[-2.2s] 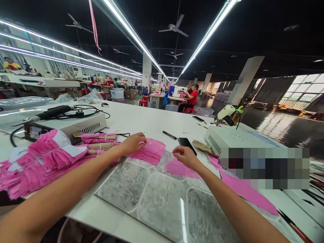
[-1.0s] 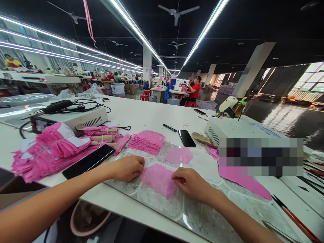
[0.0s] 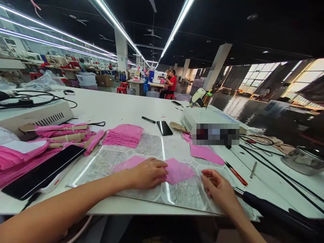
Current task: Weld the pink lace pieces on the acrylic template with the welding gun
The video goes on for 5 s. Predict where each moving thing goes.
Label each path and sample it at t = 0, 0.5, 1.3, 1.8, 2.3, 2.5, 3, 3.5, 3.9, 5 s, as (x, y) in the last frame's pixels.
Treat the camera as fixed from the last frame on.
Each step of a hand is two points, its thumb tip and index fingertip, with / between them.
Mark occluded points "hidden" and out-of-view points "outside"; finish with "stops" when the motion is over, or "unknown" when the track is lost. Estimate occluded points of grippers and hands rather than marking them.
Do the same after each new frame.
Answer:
pink lace piece: (130, 164) (130, 164) (144, 171) (145, 173) stops
pink lace piece: (179, 171) (179, 176) (183, 180) (183, 179) (186, 177) stops
left hand: (164, 181)/(169, 177) (163, 192)/(159, 192) (138, 188)/(148, 173) (147, 191)/(154, 177) (194, 153)/(195, 153) (193, 155)/(194, 156) (194, 152)/(193, 154) stops
right hand: (199, 175)/(200, 174) (199, 179)/(195, 180) (205, 193)/(196, 181) (200, 187)/(194, 179) (215, 180)/(207, 174) (214, 180)/(207, 173) (214, 179)/(208, 173) (214, 179)/(207, 173) (215, 178)/(207, 173) (216, 178)/(209, 173)

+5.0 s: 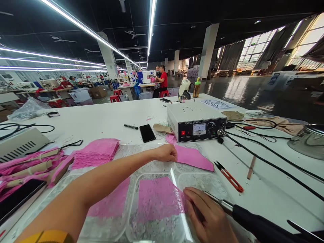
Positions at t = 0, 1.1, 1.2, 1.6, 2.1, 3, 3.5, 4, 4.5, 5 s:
plain pink mesh fabric piece: hidden hidden hidden (186, 159) (170, 175) (169, 196) (156, 187) (155, 192) (157, 192) (171, 199)
plain pink mesh fabric piece: (192, 157) (191, 158) (190, 158) (182, 160) (164, 177) (162, 199) (151, 189) (151, 192) (153, 193) (153, 186)
left hand: (175, 161)/(173, 162) (177, 156)/(173, 155) (176, 156)/(173, 155) (165, 159)/(165, 160) (153, 183)/(152, 184) (151, 213)/(150, 218) (188, 205)/(183, 204) (180, 200)/(173, 206) (180, 199)/(175, 205) (154, 172)/(154, 178)
right hand: (191, 200)/(183, 193) (189, 200)/(184, 188) (187, 196)/(182, 183) (188, 180)/(185, 166) (185, 179)/(182, 180) (193, 206)/(183, 201) (192, 204)/(185, 199) (193, 202)/(185, 195) (200, 206)/(187, 196) (196, 211)/(187, 211)

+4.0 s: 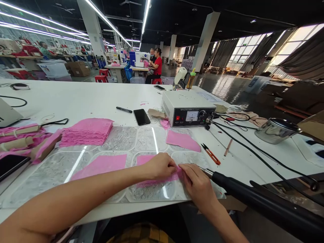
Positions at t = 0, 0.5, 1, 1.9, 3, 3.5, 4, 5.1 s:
plain pink mesh fabric piece: (150, 166) (152, 166) (163, 172) hidden (147, 182) (147, 182) (154, 172) (159, 168)
plain pink mesh fabric piece: (150, 163) (152, 163) (153, 157) (112, 167) (93, 181) (105, 174) (99, 171) (99, 171)
left hand: (173, 170)/(168, 174) (174, 169)/(169, 173) (151, 149)/(151, 153) (111, 150)/(107, 153) (68, 185)/(55, 200) (87, 198)/(100, 178) (108, 203)/(122, 180) (134, 193)/(146, 175)
right hand: (184, 170)/(178, 166) (189, 172)/(180, 165) (185, 177)/(178, 178) (115, 178)/(124, 170) (126, 169)/(114, 170) (133, 159)/(121, 164) (173, 172)/(160, 173) (197, 187)/(182, 179)

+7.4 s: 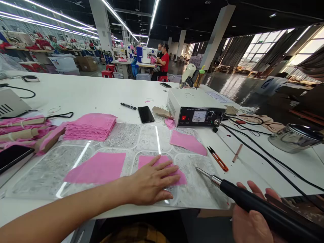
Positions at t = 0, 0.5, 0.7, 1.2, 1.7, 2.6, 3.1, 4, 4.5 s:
black-handled welding gun: (258, 208) (253, 198) (253, 197) (245, 196) (243, 193) (246, 195) (217, 194) (159, 192) (209, 182)
left hand: (174, 200)/(181, 178) (174, 194)/(180, 175) (174, 195)/(179, 174) (174, 196)/(179, 174) (175, 196)/(179, 174) (176, 195)/(180, 171) (118, 182)/(138, 176) (125, 190)/(142, 186) (120, 188)/(140, 186)
right hand: (254, 211)/(263, 187) (255, 194)/(262, 177) (260, 195)/(266, 176) (260, 199)/(255, 185) (254, 193)/(252, 182) (256, 193)/(255, 185) unknown

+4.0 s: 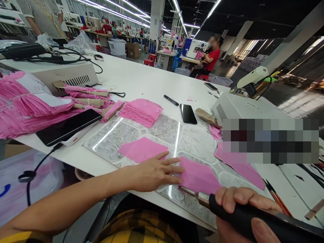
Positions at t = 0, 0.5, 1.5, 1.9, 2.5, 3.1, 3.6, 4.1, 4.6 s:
black-handled welding gun: (251, 219) outside outside outside outside outside outside (264, 222) (205, 192)
left hand: (166, 180)/(183, 184) (163, 177)/(183, 184) (165, 192)/(185, 189) (165, 193)/(186, 191) (141, 169)/(157, 163) (139, 167)/(154, 159) (137, 161)/(152, 157) (142, 169)/(155, 166) (139, 181)/(154, 168)
right hand: (260, 216)/(255, 208) outside outside outside outside outside outside unknown

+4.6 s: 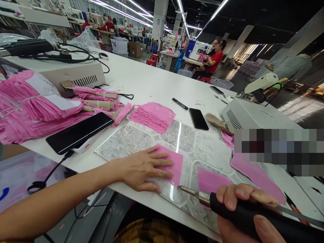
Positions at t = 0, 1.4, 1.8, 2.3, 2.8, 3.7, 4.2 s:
black-handled welding gun: (251, 217) (250, 211) (253, 214) (232, 206) (189, 188) (169, 173) (165, 172)
left hand: (160, 195)/(173, 179) (160, 197)/(172, 178) (160, 198)/(172, 178) (127, 154)/(146, 158) (126, 156)/(144, 159) (129, 157)/(144, 157) (129, 157)/(144, 157)
right hand: (256, 211)/(254, 200) (244, 199)/(246, 195) (248, 200)/(249, 195) (236, 195)/(238, 189) (185, 174)/(190, 167) (157, 158)/(162, 152) (155, 158)/(160, 153)

